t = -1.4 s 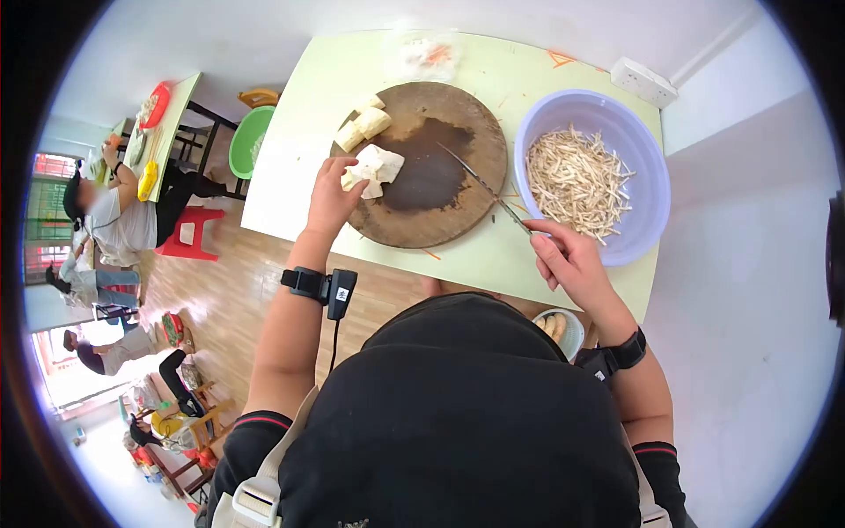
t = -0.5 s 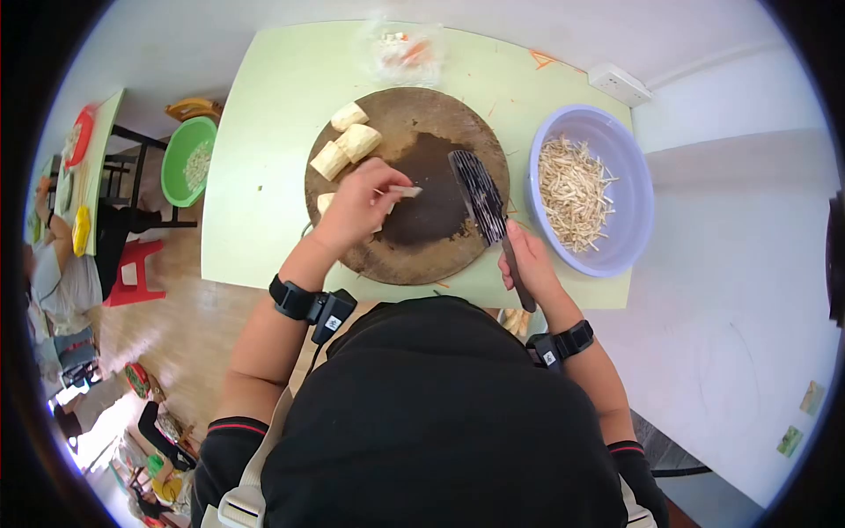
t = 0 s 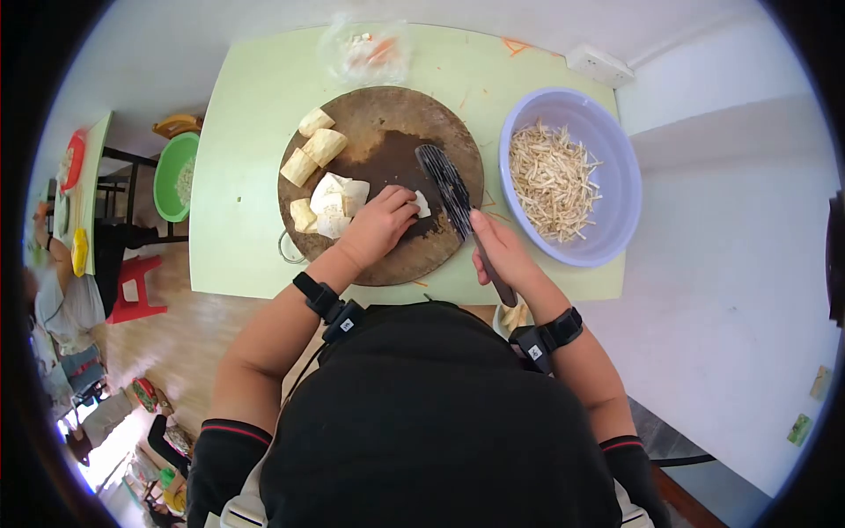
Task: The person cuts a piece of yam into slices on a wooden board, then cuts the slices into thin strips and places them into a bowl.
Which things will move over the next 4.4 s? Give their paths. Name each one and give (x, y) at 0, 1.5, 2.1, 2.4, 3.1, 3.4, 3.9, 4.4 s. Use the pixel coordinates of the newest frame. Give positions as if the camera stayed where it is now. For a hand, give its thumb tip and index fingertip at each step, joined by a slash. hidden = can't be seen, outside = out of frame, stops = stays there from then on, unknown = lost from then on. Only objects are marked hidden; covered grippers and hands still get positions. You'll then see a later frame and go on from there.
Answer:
cleaver with black patterned blade: (450, 195) (432, 184) (425, 202) (438, 210) (436, 205) (431, 212) (435, 204) (421, 179)
right hand: (480, 211)/(466, 233) (457, 219)/(463, 218) (444, 225)/(450, 223) (457, 236)/(468, 237) (458, 231)/(470, 234) (451, 241)/(464, 243) (456, 232)/(469, 237) (444, 211)/(453, 215)

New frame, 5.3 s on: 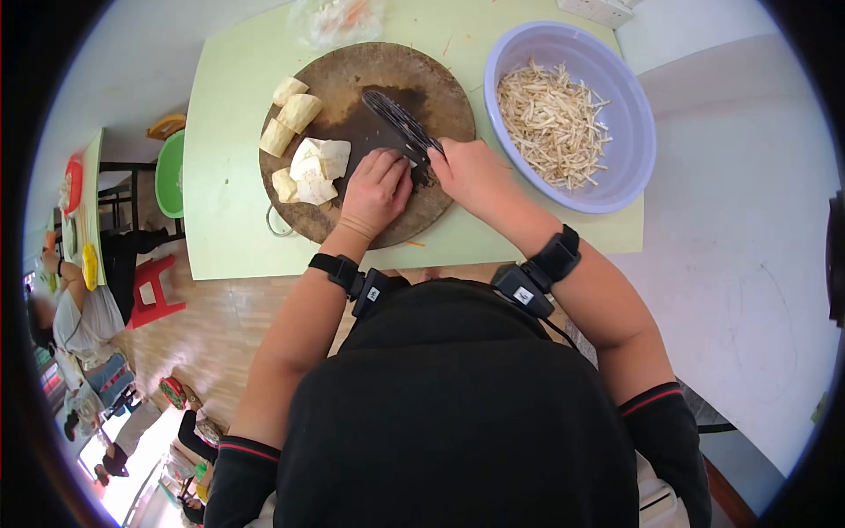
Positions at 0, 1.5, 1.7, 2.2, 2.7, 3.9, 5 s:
cleaver with black patterned blade: (404, 125) (394, 141) (415, 120) (615, 127) (624, 152) (620, 153) (617, 156)
white yam slice: (317, 189) (317, 189) (317, 189) (317, 189) (317, 189) (317, 189) (325, 151)
small bunch of thin yam strips: (416, 148) (416, 148) (416, 148) (423, 161) (447, 161) (557, 106) hidden
left hand: (405, 173)/(406, 163) (403, 174)/(403, 164) (399, 168)/(397, 157) (399, 164)/(420, 144) (423, 164)/(423, 152) (535, 104)/(533, 94) (335, 136)/(337, 121)
right hand: (431, 149)/(443, 158) (421, 170)/(432, 173) (440, 148)/(449, 164) (616, 157)/(610, 182) (619, 174)/(610, 185) stops

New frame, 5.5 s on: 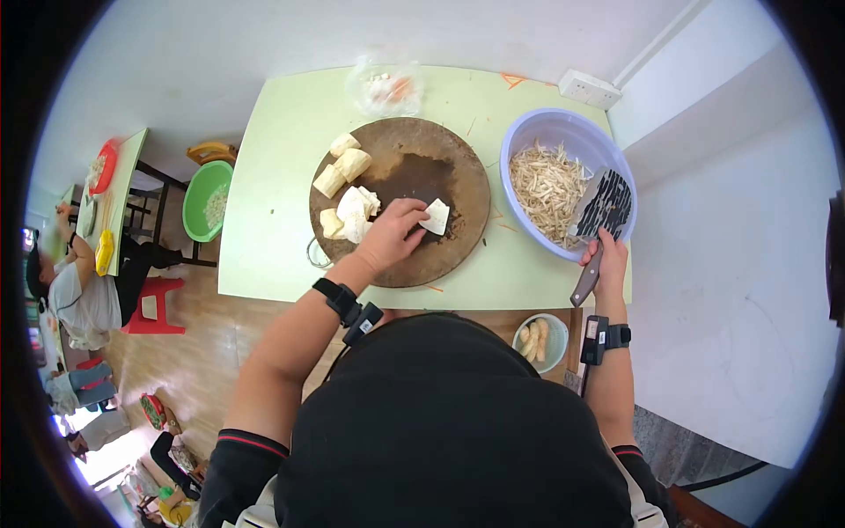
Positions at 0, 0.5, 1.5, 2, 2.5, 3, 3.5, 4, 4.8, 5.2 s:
cleaver with black patterned blade: (603, 211) (466, 213) (432, 200) (448, 213) (446, 191) (447, 213) (449, 209) (436, 204) (441, 208) (454, 217)
white yam slice: (434, 216) (441, 204) (436, 206) (436, 208) (442, 201) (436, 210) stops
left hand: (420, 233)/(426, 219) (443, 224)/(445, 214) (439, 230)/(441, 220) (438, 231)/(442, 216) (442, 225)/(445, 211) (438, 232)/(442, 217) stops
right hand: (603, 227)/(600, 237) (478, 232)/(492, 236) (464, 232)/(467, 230) (476, 244)/(486, 244) (469, 221)/(475, 222) (486, 248)/(488, 245) (476, 235)/(484, 237) (468, 232)/(470, 230) (467, 232)/(469, 230) (482, 243)/(490, 245)

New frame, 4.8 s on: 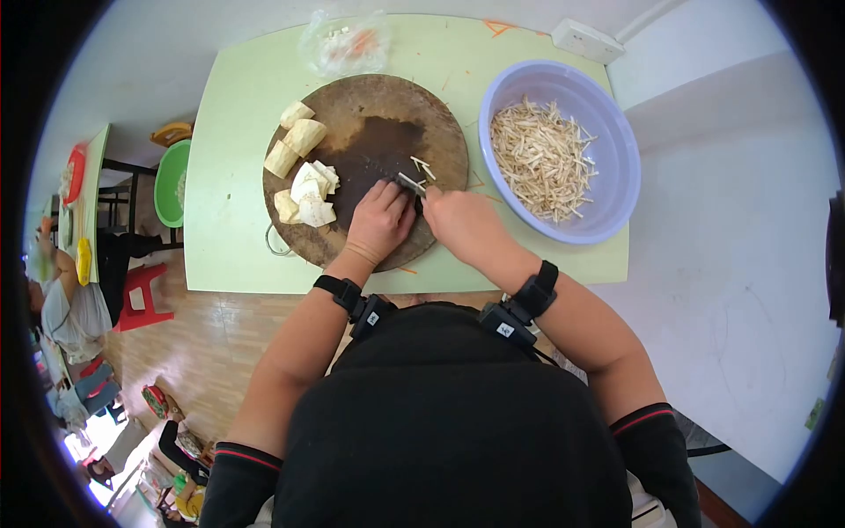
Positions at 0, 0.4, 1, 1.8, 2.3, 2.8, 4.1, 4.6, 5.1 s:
cleaver with black patterned blade: (407, 183) (422, 195) (418, 182) (408, 168) (411, 167) hidden (416, 170) (409, 188) (396, 155)
left hand: (407, 209)/(408, 198) (407, 206)/(408, 197) (407, 200)/(408, 192) (406, 202)/(401, 184) (402, 206)/(388, 187) (389, 191)/(387, 175) (394, 208)/(396, 196) (392, 203)/(397, 186) (392, 202)/(398, 186)
right hand: (439, 212)/(441, 209) (457, 226)/(466, 227) (441, 206)/(457, 210) (432, 195)/(446, 201) (433, 199)/(445, 206) unknown

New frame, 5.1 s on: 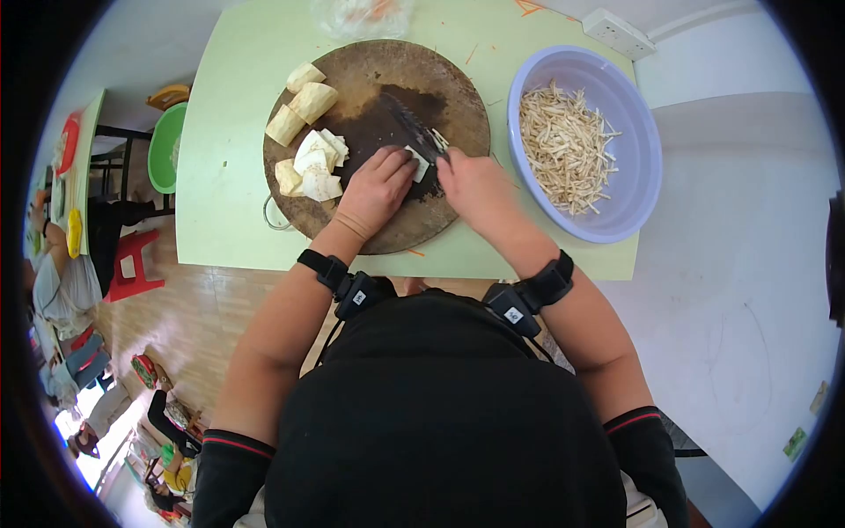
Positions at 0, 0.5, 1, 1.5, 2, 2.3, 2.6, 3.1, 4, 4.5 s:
cleaver with black patterned blade: (416, 129) (426, 165) (428, 166) (417, 155) (422, 170) (418, 138) (424, 169) (414, 141) (422, 135) (424, 175)
right hand: (443, 169)/(453, 170) (457, 206)/(466, 204) (460, 200)/(470, 198) (439, 189)/(447, 184) (461, 218)/(469, 211) (444, 178)/(455, 182) (456, 200)/(468, 204) (439, 177)/(452, 183) (447, 173)/(457, 182) (459, 211)/(470, 216)

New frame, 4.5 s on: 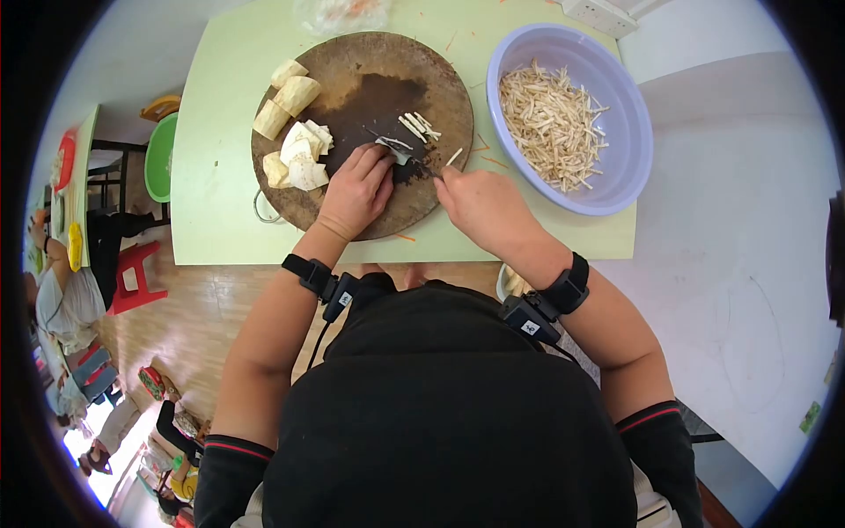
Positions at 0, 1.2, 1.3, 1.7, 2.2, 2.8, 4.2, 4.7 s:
cleaver with black patterned blade: (405, 154) (391, 150) (388, 125) (402, 154) (387, 149) (397, 152) (404, 137) (506, 113)
right hand: (442, 188)/(455, 192) (419, 176)/(427, 176) (419, 156)/(430, 163) (432, 181)/(449, 190) (420, 182)/(434, 185) (428, 182)/(444, 188) (425, 159)/(438, 172) (522, 151)/(524, 184)

